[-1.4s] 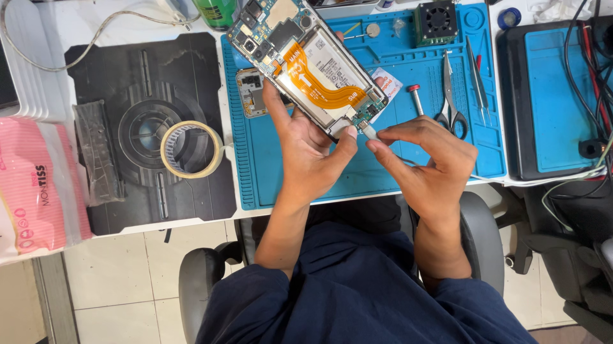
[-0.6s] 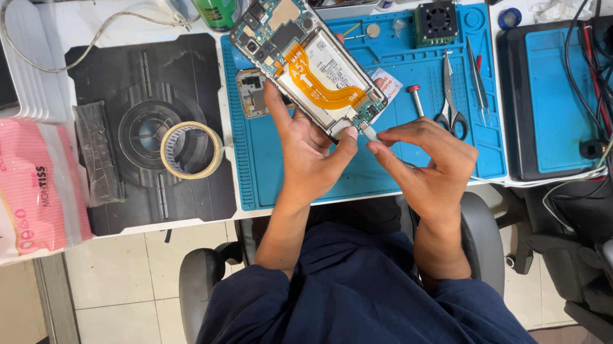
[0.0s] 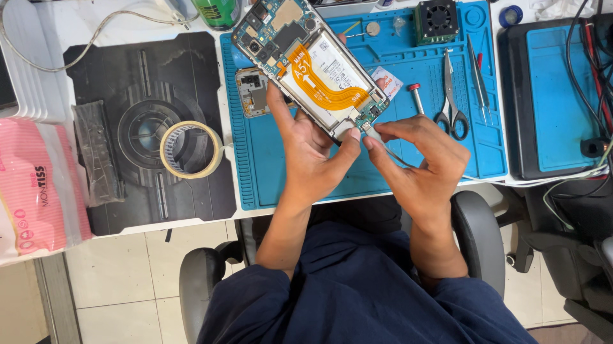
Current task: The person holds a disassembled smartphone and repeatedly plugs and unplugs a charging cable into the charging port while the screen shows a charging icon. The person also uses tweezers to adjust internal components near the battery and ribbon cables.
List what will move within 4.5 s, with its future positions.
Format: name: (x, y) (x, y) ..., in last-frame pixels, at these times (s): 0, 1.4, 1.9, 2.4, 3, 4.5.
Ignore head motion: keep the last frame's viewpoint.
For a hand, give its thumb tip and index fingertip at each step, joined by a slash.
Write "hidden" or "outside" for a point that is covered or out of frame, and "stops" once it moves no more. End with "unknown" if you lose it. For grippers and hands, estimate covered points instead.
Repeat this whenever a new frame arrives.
white charging cable: (374, 136) (372, 135) (372, 133) (375, 134) (374, 134) (569, 286)
left hand: (354, 133)/(274, 73) (356, 128)/(277, 72) (355, 128)/(274, 72) (358, 130)/(277, 76) (358, 128)/(278, 76) (352, 134)/(263, 85)
right hand: (368, 139)/(381, 124) (373, 140)/(381, 136) (373, 139)/(381, 133) (366, 134)/(380, 121) (360, 131)/(377, 121) (599, 247)/(598, 250)

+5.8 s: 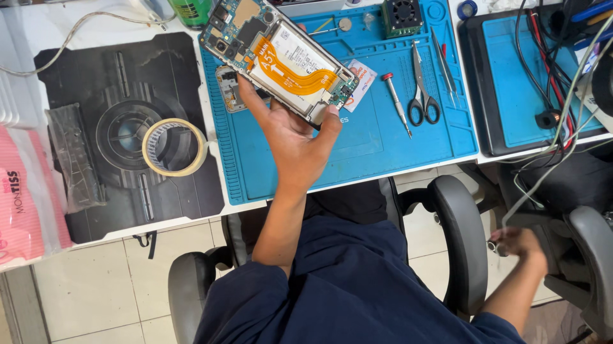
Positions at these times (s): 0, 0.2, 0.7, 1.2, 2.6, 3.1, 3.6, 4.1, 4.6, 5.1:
disassembled smartphone with orange ribbon cable: (279, 56) (277, 58) (276, 58) (306, 62) (294, 51) (289, 50) stops
white charging cable: (506, 222) (499, 228) (507, 230) (381, 139) (359, 114) stops
left hand: (331, 111)/(246, 70) (329, 112)/(241, 73) (330, 110)/(242, 69) (340, 114)/(272, 52) (338, 99)/(256, 50) (339, 100)/(253, 58) (337, 100)/(251, 60) (335, 100)/(250, 57) (336, 100)/(255, 56) (337, 101)/(255, 55)
right hand: (489, 241)/(480, 232) (467, 250)/(466, 245) (508, 213)/(503, 205) (410, 142)/(418, 138) (363, 120)/(375, 122) (362, 118)/(372, 121) (354, 117)/(367, 118) (354, 121)/(366, 118) stops

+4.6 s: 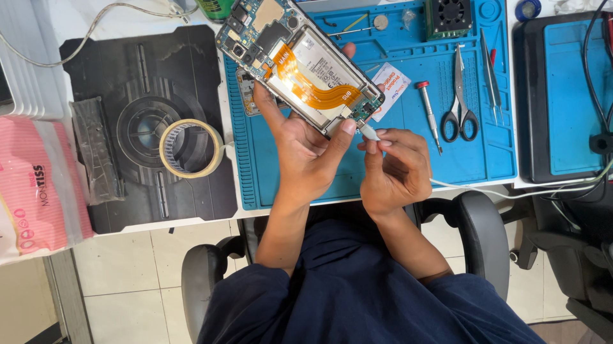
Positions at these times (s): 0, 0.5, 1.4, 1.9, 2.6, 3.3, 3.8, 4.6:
disassembled smartphone with orange ribbon cable: (300, 61) (301, 63) (301, 63) (297, 65) (287, 69) stops
left hand: (351, 120)/(266, 68) (353, 121)/(266, 67) (353, 122)/(263, 73) (352, 119)/(259, 77) (349, 121)/(256, 83) stops

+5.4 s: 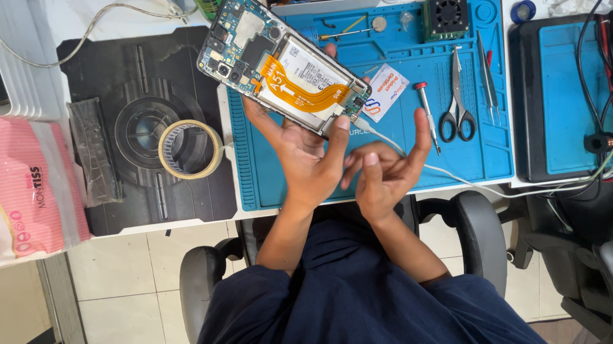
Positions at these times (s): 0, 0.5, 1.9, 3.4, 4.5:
disassembled smartphone with orange ribbon cable: (284, 67) (290, 70) (301, 73) (327, 79) (326, 84)
white charging cable: (367, 128) (366, 135) (365, 145) (369, 161) (366, 171)
left hand: (344, 115)/(249, 80) (348, 120)/(254, 79) (345, 130)/(266, 73) (360, 138)/(301, 73) (369, 139)/(321, 79)
right hand: (370, 156)/(418, 116) (368, 146)/(385, 134) (376, 149)/(388, 126) (382, 134)/(381, 115) (375, 139)/(378, 128)

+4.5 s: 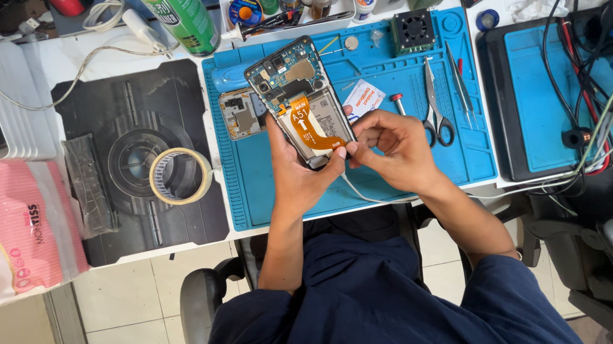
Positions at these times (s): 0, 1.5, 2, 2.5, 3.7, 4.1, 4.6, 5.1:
disassembled smartphone with orange ribbon cable: (301, 102) (365, 87) (359, 88) (358, 89) (362, 79) (327, 88) (312, 94) (311, 95)
white charging cable: (346, 179) (391, 172) (384, 170) (383, 172) (375, 175) (361, 159) (346, 169) (348, 171)
left hand: (344, 148)/(294, 98) (344, 161)/(307, 86) (332, 150)/(306, 90) (331, 150)/(306, 94) (344, 165)/(319, 94) (347, 165)/(291, 91) (335, 152)/(292, 100) (339, 149)/(288, 100)
right hand: (352, 148)/(354, 138) (416, 114)/(354, 96) (410, 109)/(367, 106) (410, 111)/(369, 107) (354, 145)/(374, 67) (338, 166)/(379, 78) (346, 175)/(377, 81) (361, 147)/(377, 72)

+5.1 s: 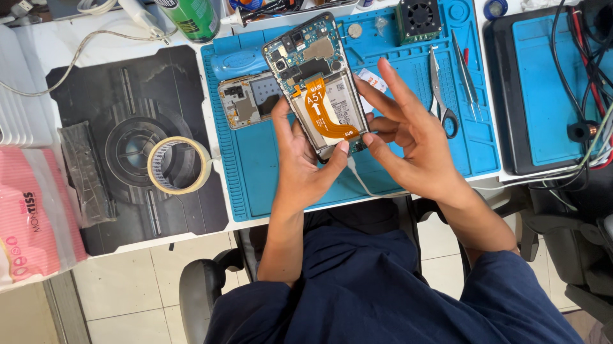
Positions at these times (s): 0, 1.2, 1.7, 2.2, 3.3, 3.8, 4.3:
disassembled smartphone with orange ribbon cable: (316, 87) (319, 86) (320, 86) (319, 86) (318, 85) (347, 84) (403, 76)
white charging cable: (352, 166) (353, 167) (355, 168) (357, 169) (355, 167) (387, 162) (440, 178)
left hand: (344, 143)/(292, 91) (338, 144)/(296, 89) (340, 145)/(297, 87) (336, 144)/(296, 88) (343, 144)/(294, 87) (379, 164)/(319, 81) (443, 154)/(374, 75)
right hand: (367, 141)/(386, 63) (367, 137)/(381, 64) (367, 139)/(378, 66) (368, 136)/(377, 65) (367, 137)/(372, 67) (397, 121)/(401, 53) (463, 113)/(471, 33)

